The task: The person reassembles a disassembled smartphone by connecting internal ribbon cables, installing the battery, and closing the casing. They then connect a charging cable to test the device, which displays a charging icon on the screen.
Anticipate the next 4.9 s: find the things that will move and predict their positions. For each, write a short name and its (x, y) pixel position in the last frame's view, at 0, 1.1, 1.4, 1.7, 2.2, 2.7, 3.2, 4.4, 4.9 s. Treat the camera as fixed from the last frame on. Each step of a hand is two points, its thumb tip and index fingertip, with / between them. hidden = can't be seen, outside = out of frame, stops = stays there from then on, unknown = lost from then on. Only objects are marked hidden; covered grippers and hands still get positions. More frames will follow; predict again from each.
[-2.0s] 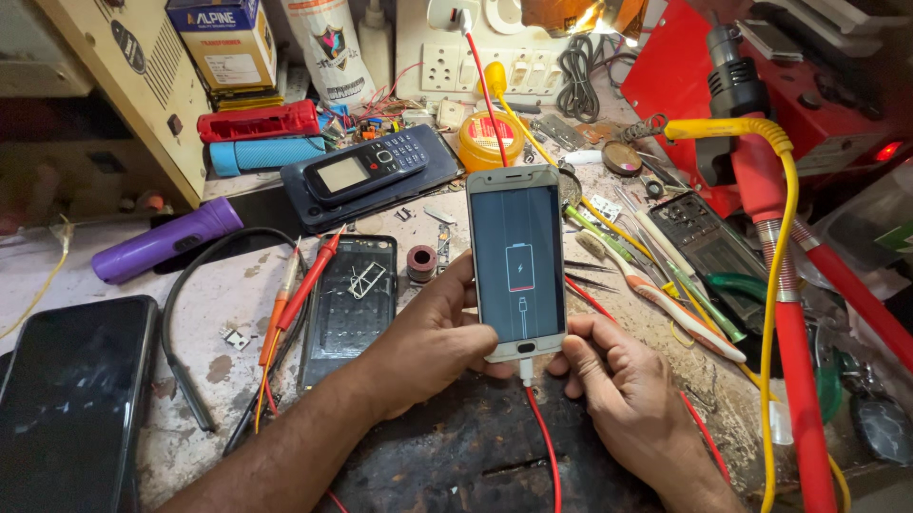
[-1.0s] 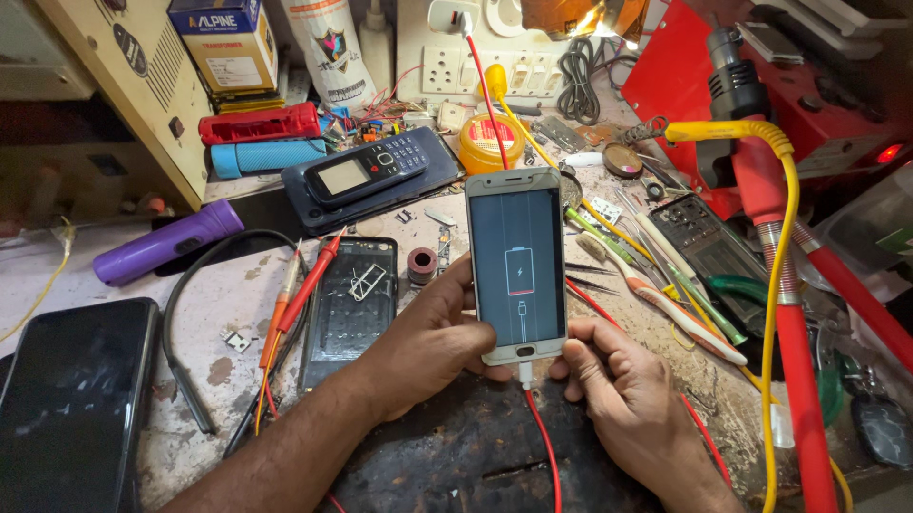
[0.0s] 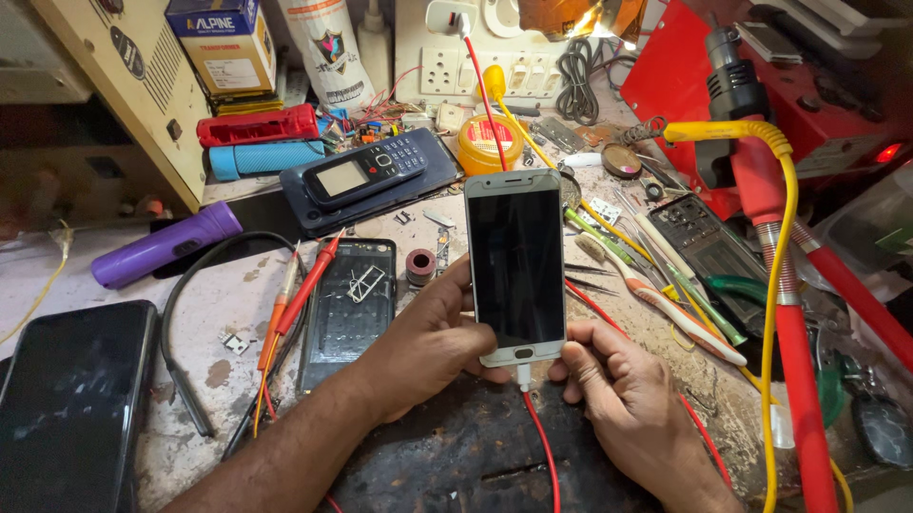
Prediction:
white smartphone: (516, 266) (515, 268) (516, 268) (517, 268) (516, 267) (515, 267) (515, 268) (537, 278) (499, 307)
left hand: (493, 339)/(519, 264) (514, 331)/(518, 267) (512, 332)/(516, 267) (513, 331)/(515, 268) (511, 332)/(517, 266) (512, 331)/(518, 264) (513, 332)/(517, 268) (533, 341)/(547, 277) (470, 246)/(479, 248)
right hand: (568, 349)/(547, 345) (567, 349)/(548, 345) (568, 350)/(549, 348) (566, 349)/(548, 347) (567, 350)/(547, 345) (567, 349)/(546, 344) (567, 350)/(548, 347) (544, 377)/(540, 323) (541, 392)/(530, 359)

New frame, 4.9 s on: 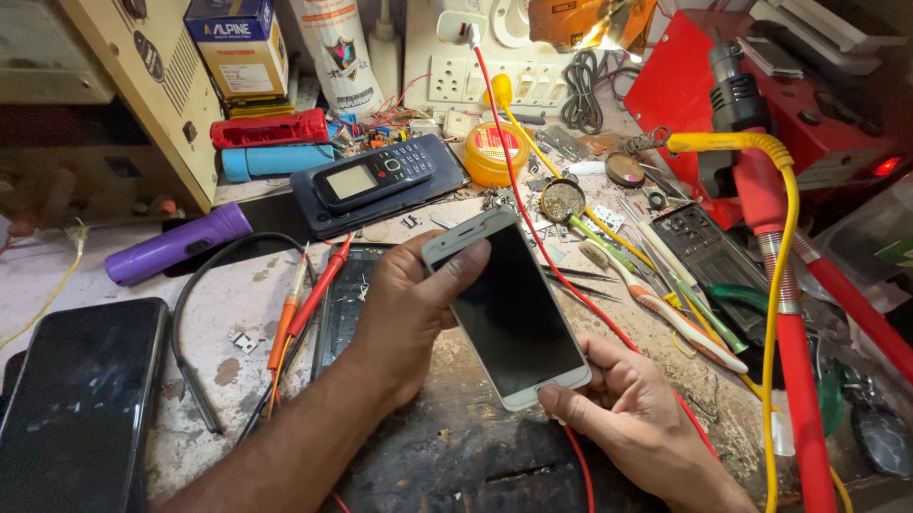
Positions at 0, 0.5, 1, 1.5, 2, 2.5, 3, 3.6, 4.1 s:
white smartphone: (506, 309) (510, 300) (512, 302) (520, 313) (541, 316) (534, 328) (536, 326) (510, 321) (514, 312)
left hand: (480, 250)/(488, 252) (484, 257)/(481, 243) (485, 270)/(478, 258) (497, 284)/(490, 263) (464, 292)/(481, 245) (454, 304)/(483, 272) (468, 312)/(484, 288) (494, 285)/(499, 279) (504, 269)/(519, 262)
right hand: (546, 394)/(535, 362) (560, 382)/(551, 351) (567, 363)/(560, 337) (567, 384)/(563, 349) (603, 357)/(602, 336) (600, 362)/(597, 346) (598, 360)/(598, 341) (560, 379)/(554, 336) (540, 382)/(545, 340)

